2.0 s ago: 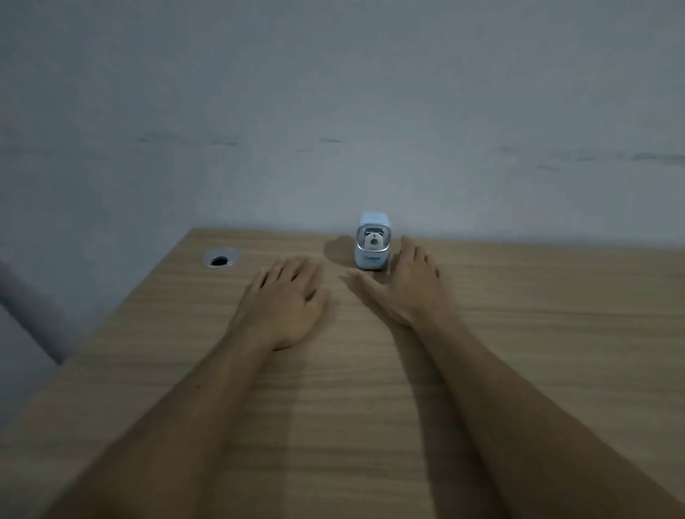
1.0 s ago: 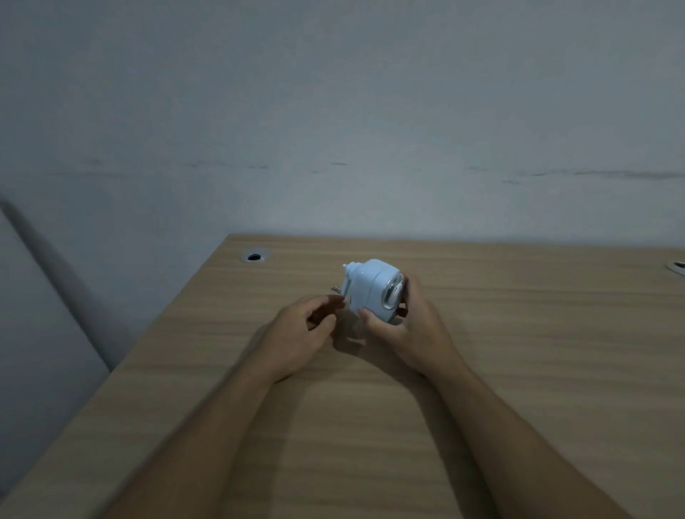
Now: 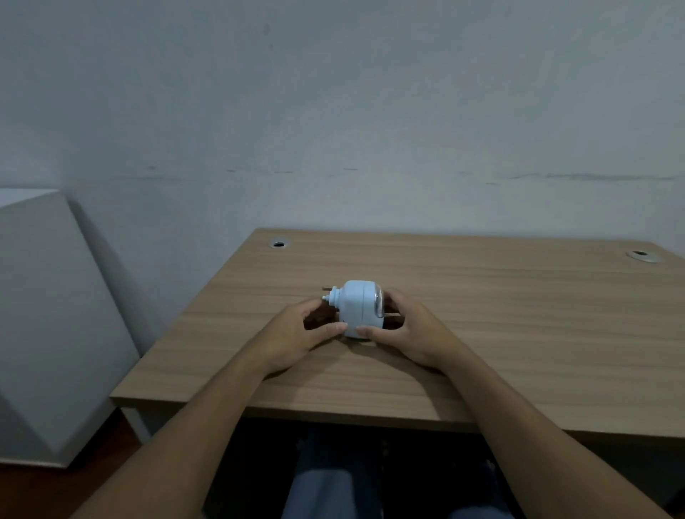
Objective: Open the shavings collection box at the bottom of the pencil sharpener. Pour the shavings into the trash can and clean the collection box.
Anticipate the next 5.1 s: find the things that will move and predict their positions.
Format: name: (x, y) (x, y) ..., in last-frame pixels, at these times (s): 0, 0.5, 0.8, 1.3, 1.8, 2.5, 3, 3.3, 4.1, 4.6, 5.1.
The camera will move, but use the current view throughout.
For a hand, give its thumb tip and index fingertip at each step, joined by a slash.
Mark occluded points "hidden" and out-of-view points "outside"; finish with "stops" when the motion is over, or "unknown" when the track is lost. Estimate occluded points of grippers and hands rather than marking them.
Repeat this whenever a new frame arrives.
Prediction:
light blue pencil sharpener: (360, 308) (364, 302) (367, 302) (369, 298) stops
translucent blue shavings box: hidden (347, 318) (336, 314) (307, 339) (236, 317) outside (11, 515) outside outside outside outside
left hand: (345, 325)/(346, 305) (345, 320)/(349, 301) (327, 323)/(332, 300) (292, 350)/(295, 327) (214, 328)/(219, 298) outside outside outside outside outside outside
right hand: (359, 329)/(366, 291) (365, 323)/(369, 287) (368, 324)/(373, 290) (357, 334)/(378, 292) (306, 268)/(324, 232) (20, 402)/(42, 357) outside/(42, 476) outside outside outside outside

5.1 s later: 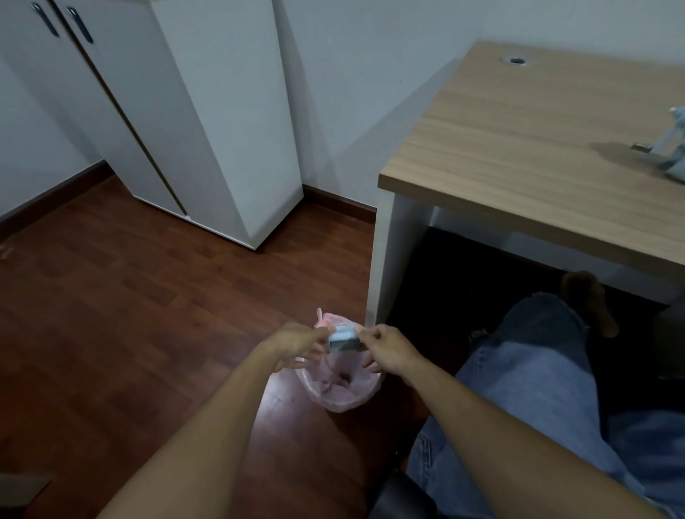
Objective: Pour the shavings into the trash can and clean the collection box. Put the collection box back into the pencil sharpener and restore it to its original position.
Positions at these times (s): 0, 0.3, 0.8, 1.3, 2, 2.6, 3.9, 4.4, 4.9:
light blue pencil sharpener: (675, 148) (675, 148) (675, 148) (675, 148) (675, 148) (682, 147) (639, 148) (665, 121) (660, 85)
translucent blue shavings box: (344, 339) (335, 329) (304, 242) (348, 113) (612, 134) (659, 163) hidden hidden hidden
left hand: (335, 326)/(329, 341) (327, 343)/(327, 321) (293, 256)/(295, 230) (334, 125)/(332, 98) (596, 150)/(593, 125) (652, 169)/(649, 143) (630, 151)/(624, 122) (676, 142)/(679, 111) (646, 107)/(670, 67)
right hand: (359, 327)/(362, 337) (347, 341)/(354, 320) (317, 254)/(324, 224) (372, 120)/(377, 88) outside outside outside outside outside

